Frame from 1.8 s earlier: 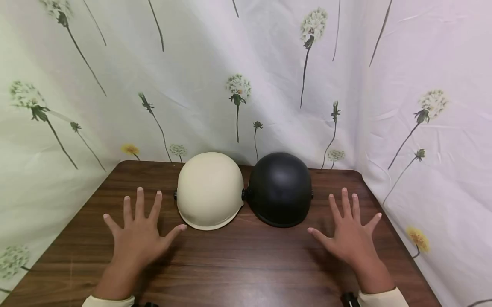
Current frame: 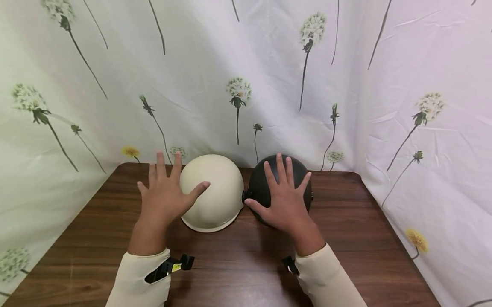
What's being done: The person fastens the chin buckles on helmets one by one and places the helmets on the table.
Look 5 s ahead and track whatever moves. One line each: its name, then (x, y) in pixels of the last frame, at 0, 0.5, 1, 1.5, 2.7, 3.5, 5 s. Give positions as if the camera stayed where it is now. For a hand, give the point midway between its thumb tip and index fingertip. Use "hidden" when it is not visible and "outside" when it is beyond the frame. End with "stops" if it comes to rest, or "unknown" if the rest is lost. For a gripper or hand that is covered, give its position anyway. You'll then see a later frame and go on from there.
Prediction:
cream helmet with chin strap: (211, 193) (211, 193) (211, 193) (210, 193) (212, 194) (208, 196) (206, 204)
left hand: (182, 166) (178, 167) (186, 170) (190, 173) (190, 176) (181, 178) (171, 191)
right hand: (246, 180) (229, 173) (220, 177) (217, 186) (213, 195) (208, 198) (206, 211)

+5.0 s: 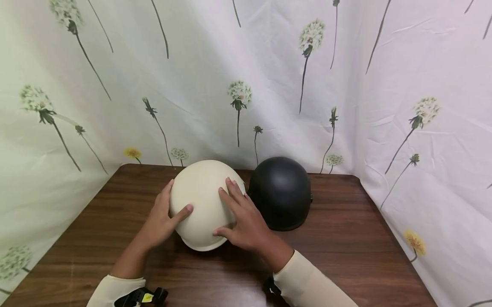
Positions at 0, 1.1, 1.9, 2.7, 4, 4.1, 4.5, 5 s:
cream helmet with chin strap: (207, 204) (209, 207) (209, 202) (212, 200) (211, 196) (210, 194) (201, 193) (209, 202)
left hand: (172, 191) (171, 195) (167, 197) (170, 198) (180, 206) (177, 204) (160, 198) (165, 199)
right hand: (207, 211) (209, 216) (218, 204) (218, 204) (213, 208) (214, 207) (211, 211) (207, 231)

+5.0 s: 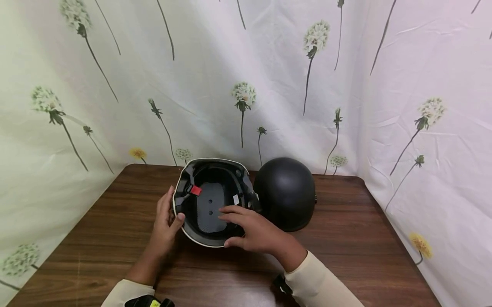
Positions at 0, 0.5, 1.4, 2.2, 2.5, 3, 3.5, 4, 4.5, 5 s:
left hand: (170, 198) (169, 197) (169, 189) (181, 183) (185, 186) stops
right hand: (212, 231) (212, 228) (224, 210) (239, 194) (239, 195) (239, 191) (241, 191) (248, 195) (250, 195) (251, 190)

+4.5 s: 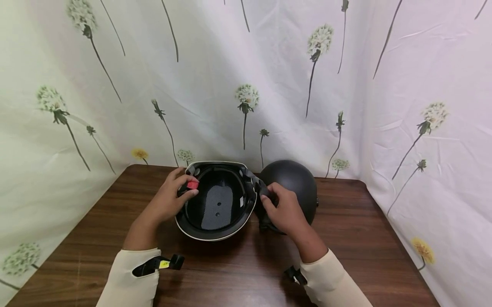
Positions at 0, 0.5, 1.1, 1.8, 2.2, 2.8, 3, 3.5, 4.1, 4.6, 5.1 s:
right hand: (252, 197) (253, 192) (263, 191) (271, 191) (271, 190) (272, 188) (278, 184) (279, 185) (284, 186) (282, 186) (280, 186)

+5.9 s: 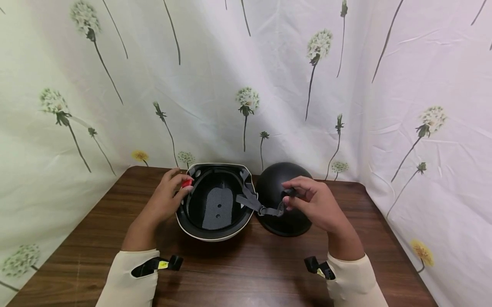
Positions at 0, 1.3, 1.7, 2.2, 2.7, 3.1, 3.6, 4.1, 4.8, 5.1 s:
right hand: (273, 195) (252, 182) (235, 178) (215, 181) (205, 180) (201, 182) (196, 184) (195, 183) (192, 187) (191, 188)

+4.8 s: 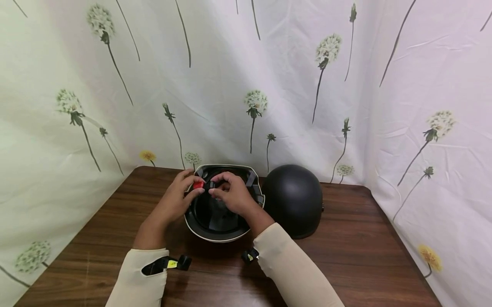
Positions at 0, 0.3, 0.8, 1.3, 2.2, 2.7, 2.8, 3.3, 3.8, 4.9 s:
left hand: (193, 186) (193, 187) (193, 188) (194, 189) (193, 191) (193, 191) (193, 191) (192, 189) (187, 186) (183, 184)
right hand: (200, 187) (200, 188) (199, 189) (199, 191) (198, 192) (198, 192) (199, 192) (205, 191) (223, 186) (237, 186)

